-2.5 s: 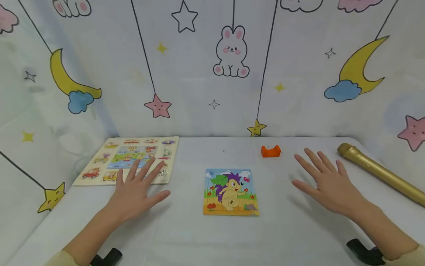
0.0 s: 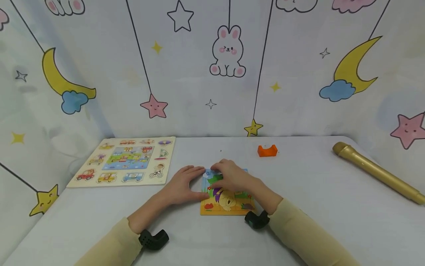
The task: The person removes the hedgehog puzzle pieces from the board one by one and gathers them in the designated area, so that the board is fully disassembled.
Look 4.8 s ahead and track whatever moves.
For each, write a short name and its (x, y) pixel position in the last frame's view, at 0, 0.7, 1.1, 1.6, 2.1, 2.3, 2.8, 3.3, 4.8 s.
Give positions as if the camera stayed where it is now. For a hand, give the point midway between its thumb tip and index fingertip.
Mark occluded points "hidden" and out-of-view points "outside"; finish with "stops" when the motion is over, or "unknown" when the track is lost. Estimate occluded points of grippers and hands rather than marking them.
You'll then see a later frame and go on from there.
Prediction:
puzzle piece with sky and green leaf: (213, 177) (213, 178) (214, 175) (216, 175) (253, 174) (260, 174) (260, 175) (260, 176) (261, 179)
right hand: (211, 179) (211, 179) (210, 178) (215, 170) (251, 169) (258, 170) (258, 172) (258, 173) (229, 165)

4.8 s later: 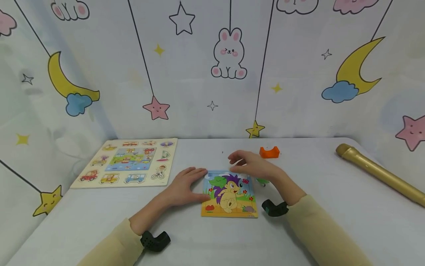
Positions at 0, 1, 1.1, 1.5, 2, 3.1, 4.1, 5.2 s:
puzzle piece with leaf and purple spikes: (229, 180) (229, 179) (229, 179) (229, 178) (229, 176) (237, 170) (278, 175) (277, 177)
right hand: (230, 166) (226, 182) (226, 182) (226, 183) (226, 180) (238, 167) (278, 174) (279, 175)

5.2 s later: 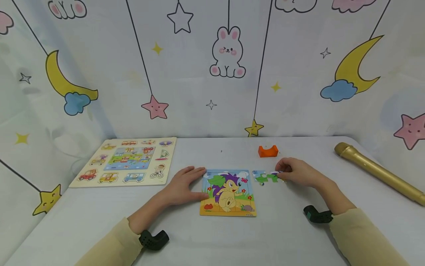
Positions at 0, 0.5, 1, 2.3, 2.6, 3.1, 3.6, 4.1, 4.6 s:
puzzle piece with cloud and pink butterfly: (242, 179) (242, 179) (242, 179) (241, 179) (241, 178) (240, 176) (242, 175) (257, 164) (284, 168)
right hand: (278, 174) (269, 169) (247, 170) (239, 182) (239, 180) (240, 177) (241, 175) (257, 163) (285, 165)

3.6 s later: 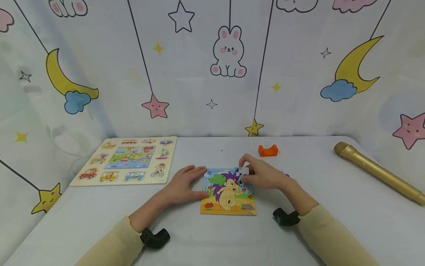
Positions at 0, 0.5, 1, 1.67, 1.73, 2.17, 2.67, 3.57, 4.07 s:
puzzle piece with cloud and pink butterfly: (242, 174) (257, 163) (285, 168) (297, 175) stops
right hand: (242, 174) (258, 163) (285, 165) (297, 172) (297, 173) (295, 174) (295, 175) (245, 165) (217, 182)

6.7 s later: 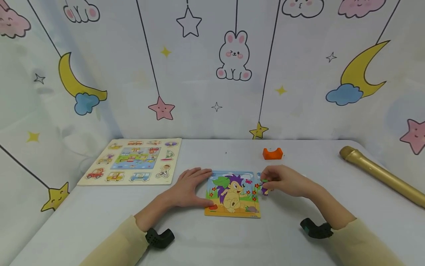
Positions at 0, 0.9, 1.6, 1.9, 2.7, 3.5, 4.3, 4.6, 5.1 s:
puzzle piece with red flowers and purple spikes: (261, 188) (270, 195) stops
puzzle piece with yellow hedgehog body: (233, 193) (233, 193) (233, 193) (233, 193) (233, 191) (233, 187) (253, 180) (272, 186) (290, 195)
right hand: (264, 185) (271, 191) (258, 180) (243, 179) (231, 189) (230, 183) (253, 172) (273, 177) (288, 186)

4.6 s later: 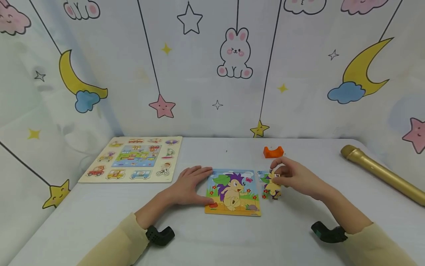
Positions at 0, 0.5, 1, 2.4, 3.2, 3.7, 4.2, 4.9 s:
puzzle piece with yellow hedgehog body: (273, 185) (290, 194) (290, 194) (290, 193) (290, 195) (290, 195) hidden hidden
right hand: (273, 175) (288, 185) (289, 188) (289, 188) (287, 186) (263, 176) (243, 189) (243, 191)

